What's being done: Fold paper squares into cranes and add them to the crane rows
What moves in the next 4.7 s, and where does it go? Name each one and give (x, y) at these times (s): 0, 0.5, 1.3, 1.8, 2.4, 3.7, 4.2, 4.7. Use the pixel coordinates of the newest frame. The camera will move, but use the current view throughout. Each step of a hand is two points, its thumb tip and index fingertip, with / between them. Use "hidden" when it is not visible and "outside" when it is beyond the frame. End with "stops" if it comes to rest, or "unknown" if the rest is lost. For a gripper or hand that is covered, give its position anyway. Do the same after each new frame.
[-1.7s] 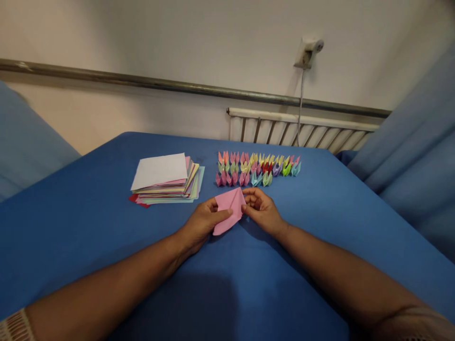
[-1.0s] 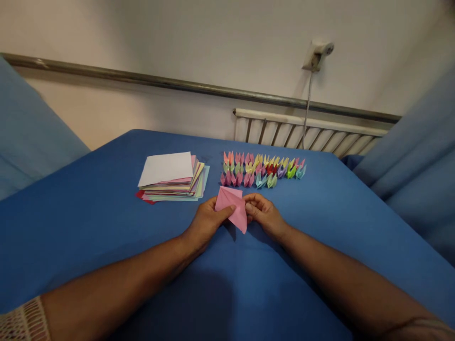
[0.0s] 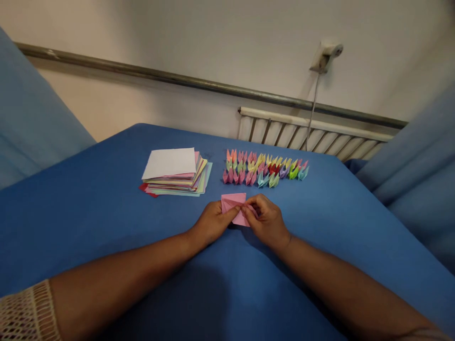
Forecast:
pink origami paper: (235, 207) (236, 207) (233, 207) (232, 202) (237, 202) (234, 217) (238, 218) (238, 217)
left hand: (242, 208)/(242, 217) (239, 207)/(234, 221) (238, 204)/(238, 206) (235, 197)/(232, 194) (238, 202)/(236, 198) (237, 218)/(236, 206) (230, 220)/(243, 215) (239, 224)/(238, 220)
right hand: (246, 208)/(245, 208) (251, 207)/(248, 208) (252, 210)/(245, 209) (247, 200)/(250, 196) (241, 207)/(241, 204) (244, 206)/(249, 206) (248, 212)/(246, 209) (263, 224)/(249, 221)

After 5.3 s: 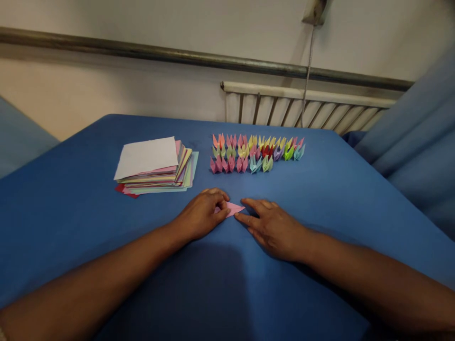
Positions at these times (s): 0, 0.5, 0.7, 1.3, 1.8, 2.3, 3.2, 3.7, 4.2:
right hand: (250, 229)/(235, 216) (250, 229)/(237, 213) (250, 229)/(239, 211) (249, 231)/(238, 213) (245, 231)/(234, 210) (246, 230)/(236, 211) (243, 229)/(238, 203) (243, 231)/(244, 202) (244, 234)/(244, 209)

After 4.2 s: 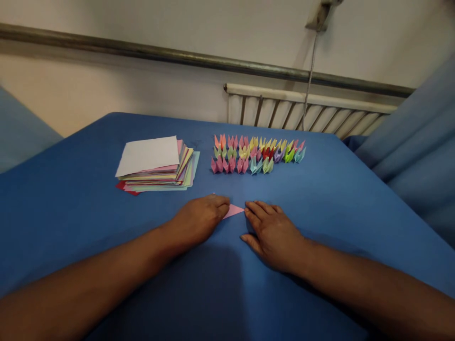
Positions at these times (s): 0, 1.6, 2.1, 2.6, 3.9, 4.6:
pink origami paper: (232, 210) (222, 213) (213, 216) (218, 210) (223, 190) (227, 197)
left hand: (226, 214)/(230, 212) (215, 212)/(222, 208) (204, 227)/(218, 215) unknown
right hand: (243, 235)/(244, 210) (239, 233)/(239, 209) (220, 238)/(221, 210) (225, 233)/(221, 209) (236, 203)/(245, 178) (235, 199)/(240, 196)

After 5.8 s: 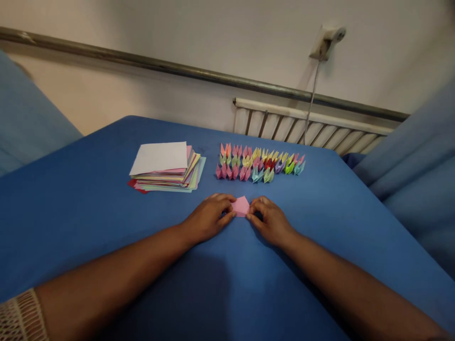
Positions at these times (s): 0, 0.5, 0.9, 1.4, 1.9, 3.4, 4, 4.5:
pink origami paper: (240, 207) (239, 207) (241, 206) (241, 209) (242, 217) (237, 215) stops
left hand: (234, 215)/(234, 217) (231, 213)/(236, 208) (235, 219)/(241, 219) (232, 214)/(239, 216) (244, 241)/(244, 222) (239, 234)/(236, 214) (238, 245)/(239, 217) (233, 221)/(236, 216)
right hand: (249, 215)/(250, 217) (254, 213)/(253, 216) (252, 213)/(246, 208) (242, 198)/(238, 198) (250, 220)/(249, 218) (247, 225)/(247, 224) (246, 222)/(247, 224) (243, 217)/(247, 219)

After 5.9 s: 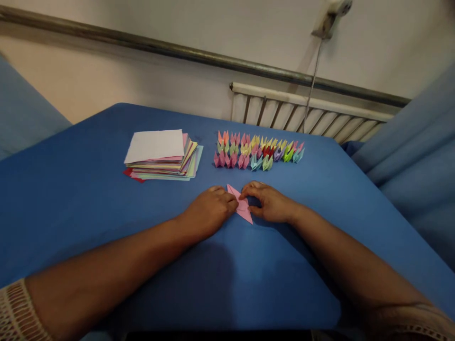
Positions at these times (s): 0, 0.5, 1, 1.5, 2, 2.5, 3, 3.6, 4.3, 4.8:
pink origami paper: (241, 205) (242, 205) (242, 207) (242, 204) (239, 204) (237, 206) (232, 191) (229, 189) stops
left hand: (237, 210)/(235, 211) (235, 204)/(234, 206) (233, 204)/(241, 199) (232, 217)/(242, 203) (233, 215)/(236, 210) (233, 209)/(236, 206) (234, 190)/(229, 197) (226, 183)/(226, 184) (227, 182)/(231, 191) (234, 196)/(232, 192)
right hand: (250, 209)/(240, 202) (243, 201)/(242, 203) (243, 197)/(244, 198) (240, 196)/(245, 196) (238, 198)/(242, 195) (237, 203)/(242, 195) (230, 197)/(235, 195) (236, 190)/(241, 197) (238, 186)/(235, 194) (239, 186)/(237, 194)

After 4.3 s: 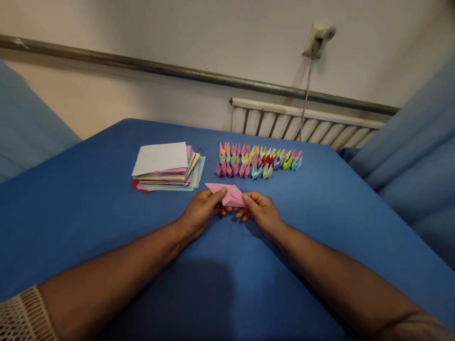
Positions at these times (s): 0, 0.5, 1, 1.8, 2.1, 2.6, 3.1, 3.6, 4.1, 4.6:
pink origami paper: (230, 195) (232, 198) (228, 188) (234, 202) (234, 205) (230, 194) (230, 193) (234, 198) (230, 191) (234, 197)
left hand: (230, 191)/(234, 200) (237, 204)/(235, 200) (231, 193)/(230, 189) (238, 202)/(239, 199) (241, 205)/(243, 205) (231, 193)/(232, 198) (230, 193)/(231, 194) (235, 198)/(235, 196) (230, 194)/(230, 192) (236, 198)/(236, 199)
right hand: (241, 195)/(238, 203) (242, 195)/(240, 202) (250, 190)/(242, 198) (238, 202)/(241, 198) (239, 201)/(242, 202) (248, 194)/(242, 198) (238, 201)/(239, 198) (241, 200)/(242, 198) (241, 200)/(240, 196) (240, 201)/(242, 192)

